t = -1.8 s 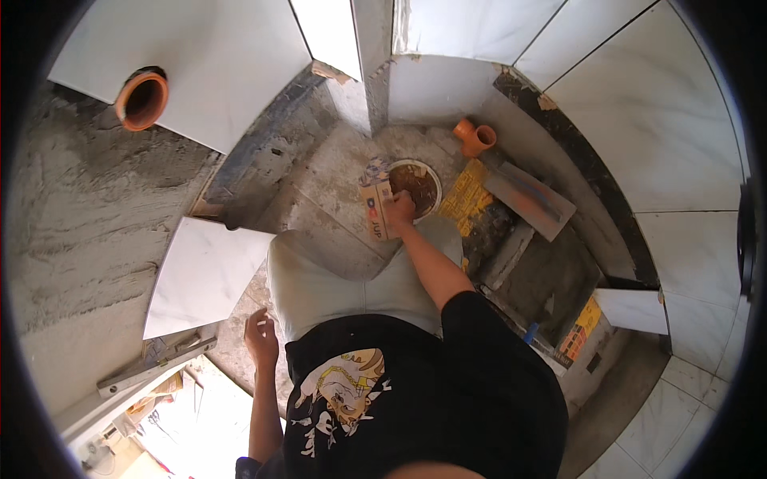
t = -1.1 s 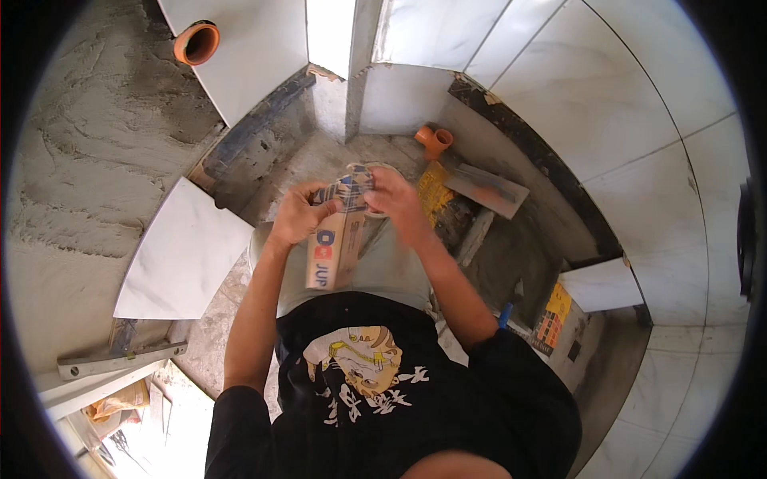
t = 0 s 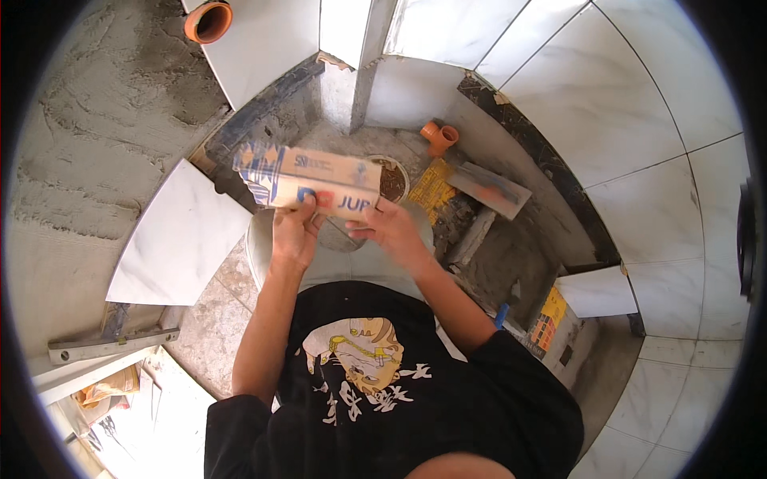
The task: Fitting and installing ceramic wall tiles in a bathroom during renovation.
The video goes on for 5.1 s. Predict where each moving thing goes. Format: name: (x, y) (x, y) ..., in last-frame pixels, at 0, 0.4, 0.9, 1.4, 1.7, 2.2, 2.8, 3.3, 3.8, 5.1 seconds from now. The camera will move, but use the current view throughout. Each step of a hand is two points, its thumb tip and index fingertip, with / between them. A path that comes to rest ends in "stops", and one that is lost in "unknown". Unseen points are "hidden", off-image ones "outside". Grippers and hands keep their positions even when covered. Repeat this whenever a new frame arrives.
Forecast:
printed cardboard packaging scrap: (309, 182) (323, 233) (330, 234) (317, 252) (319, 261) (323, 257) (330, 253) (386, 129) (390, 149) (390, 149)
folded cardboard shim: hidden hidden hidden hidden hidden hidden (398, 191) (441, 194) (400, 206) (375, 190)
left hand: (307, 194)/(306, 184) (323, 221)/(319, 217) (341, 226)/(337, 224) (333, 224)/(326, 221) (347, 239)/(334, 232) (353, 234)/(348, 227) (358, 222)/(352, 221) (378, 147)/(373, 144) (400, 216)/(395, 210) (373, 195)/(369, 183)
right hand: (368, 206)/(356, 198) (355, 229)/(353, 226) (345, 218)/(348, 217) (348, 217)/(354, 221) (350, 214)/(357, 218) (355, 219)/(360, 220) (395, 197)/(398, 202) (453, 198)/(448, 199) (401, 207)/(399, 211) (375, 190)/(375, 182)

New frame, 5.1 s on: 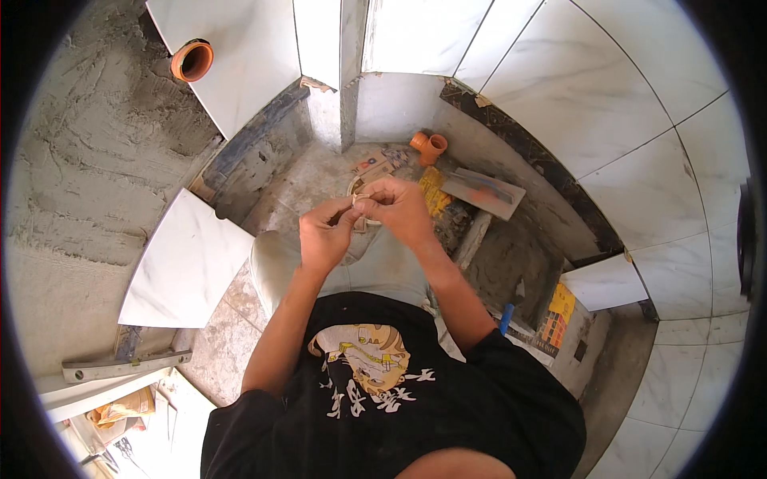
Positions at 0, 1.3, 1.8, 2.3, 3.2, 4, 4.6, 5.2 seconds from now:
folded cardboard shim: (360, 204) (386, 246) (394, 230) (360, 216) (361, 214) (325, 208) (329, 243) (336, 241)
small torn cardboard strip: hidden (363, 232) (362, 209) (347, 226) (336, 213) hidden hidden hidden
white marble tile with hole and notch: (240, 54) (240, 54) (240, 54) (240, 54) (240, 54) (232, 37) (214, 45) (217, 44)
left hand: (358, 209)/(354, 198) (367, 236)/(365, 240) (358, 216)/(356, 218) (358, 231)/(356, 225) (336, 212)/(340, 212) outside outside outside
right hand: (359, 204)/(360, 196) (384, 246)/(383, 240) (393, 230)/(391, 232) (360, 221)/(356, 226) (346, 217)/(347, 213) (327, 209)/(329, 213) (328, 242)/(330, 246) (336, 237)/(341, 244)

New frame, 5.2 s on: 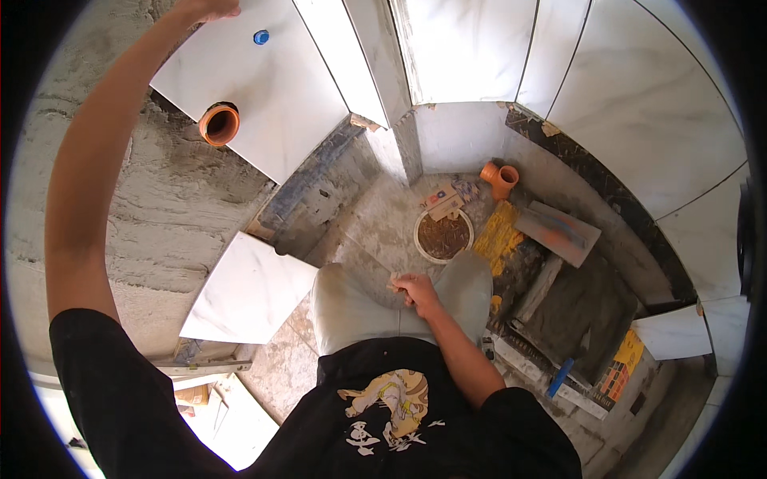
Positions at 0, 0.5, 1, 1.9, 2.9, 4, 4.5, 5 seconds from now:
folded cardboard shim: (394, 283) (397, 280) (393, 280) (394, 281) (396, 281) (390, 280) (386, 240) (382, 226)
white marble tile with hole and notch: (258, 89) (261, 88) (253, 88) (254, 90) (249, 90) (237, 96) (256, 86) (270, 85)
left hand: (219, 16)/(205, 12) (235, 10)/(217, 9) (222, 16)/(216, 8) (223, 13)/(212, 10) (221, 11)/(214, 10) (206, 19)/(191, 25) (231, 9)/(223, 10) (220, 15)/(224, 15)
right hand: (394, 279)/(399, 286) (396, 279)/(397, 285) (393, 278)/(395, 284) (394, 282)/(396, 287) (395, 281)/(397, 287) (392, 279)/(394, 284) (382, 254)/(385, 238) (276, 14)/outside

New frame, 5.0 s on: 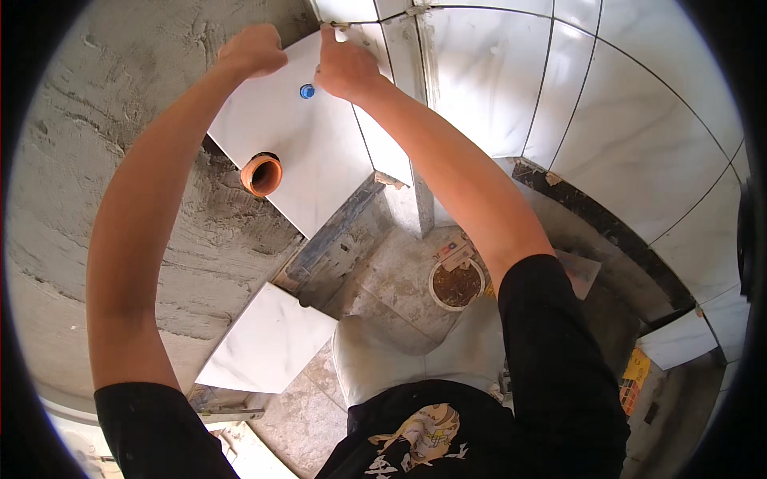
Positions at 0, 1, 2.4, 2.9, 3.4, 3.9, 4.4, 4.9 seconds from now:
folded cardboard shim: (408, 277) (400, 250) (338, 216) (340, 215) (342, 213) (374, 184) (362, 187) (363, 185)
white marble tile with hole and notch: (302, 137) (310, 133) (289, 143) (280, 135) (292, 133) (289, 137) stops
left hand: (268, 59)/(269, 59) (283, 54)/(276, 54) (275, 53)/(261, 54) (258, 53)/(249, 53) (276, 55)/(267, 57) (272, 46)/(258, 52) (264, 56)/(250, 61) (273, 57)/(263, 57)
right hand: (322, 67)/(328, 30) (396, 259)/(400, 241) (334, 219)/(339, 210) (326, 215)/(325, 206) (337, 217)/(339, 206) (371, 183)/(371, 185) (362, 184)/(358, 192) (362, 181)/(362, 192)

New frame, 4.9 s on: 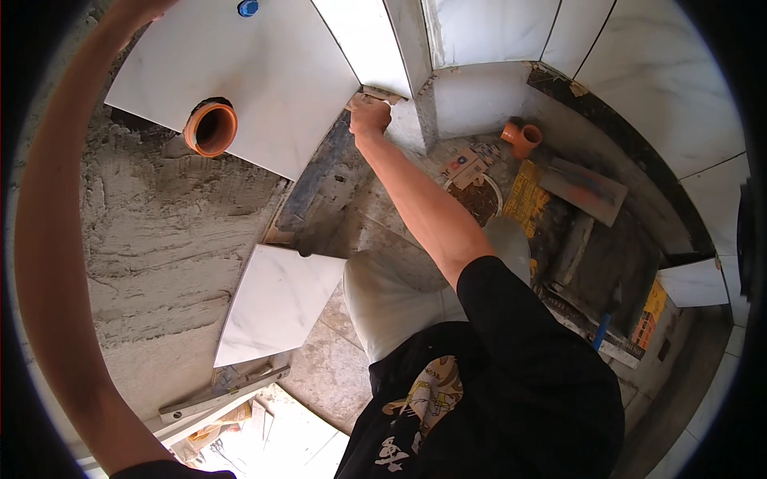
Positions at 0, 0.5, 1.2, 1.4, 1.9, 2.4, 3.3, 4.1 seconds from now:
white marble tile with hole and notch: (242, 72) (251, 66) (247, 67) (247, 64) (256, 64) (247, 65) (252, 58) (253, 63)
left hand: outside outside outside outside outside outside (169, 30)/(143, 46) (160, 24)/(132, 37)
right hand: (353, 99)/(355, 111) (363, 95)/(363, 104) (353, 97)/(355, 102) (352, 98)/(353, 104) (359, 100)/(361, 106) (353, 104)/(355, 110) (353, 103)/(358, 111) (396, 231)/(394, 235)

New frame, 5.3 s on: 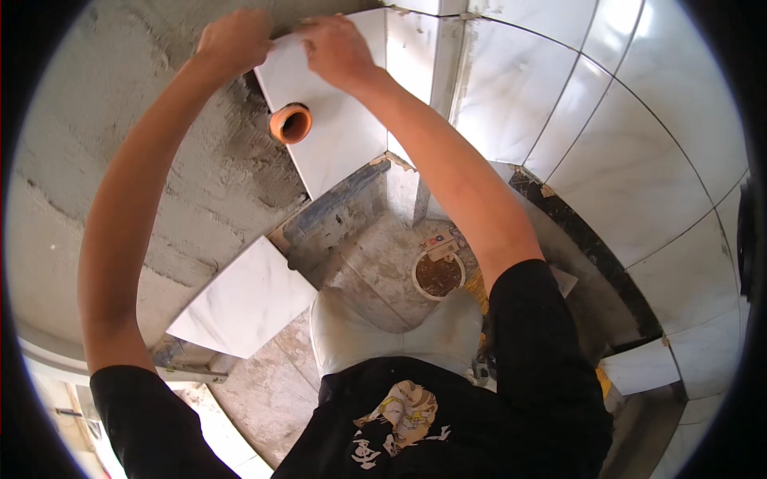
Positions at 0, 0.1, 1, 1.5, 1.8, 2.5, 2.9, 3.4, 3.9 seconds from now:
white marble tile with hole and notch: (331, 108) (316, 111) (319, 121) (326, 116) (326, 125) (328, 134) stops
white marble tile with semicircular notch: (244, 302) (244, 302) (244, 309) (225, 308) (168, 251) (182, 208) (188, 203) stops
left hand: (265, 45)/(252, 41) (247, 51)/(239, 45) (217, 306)/(207, 297) (180, 311)/(173, 308) (81, 238)/(71, 227) (117, 164)/(103, 155) (125, 158)/(110, 150) (131, 149)/(116, 142) (133, 152)/(119, 145)
right hand: (307, 40)/(297, 28) (294, 39)/(285, 35) (300, 31)/(292, 30) (299, 31)/(295, 33) (297, 30)/(289, 32) (293, 29)/(291, 31) (295, 29)/(290, 30) (298, 30)/(294, 32) (295, 37)/(298, 40)

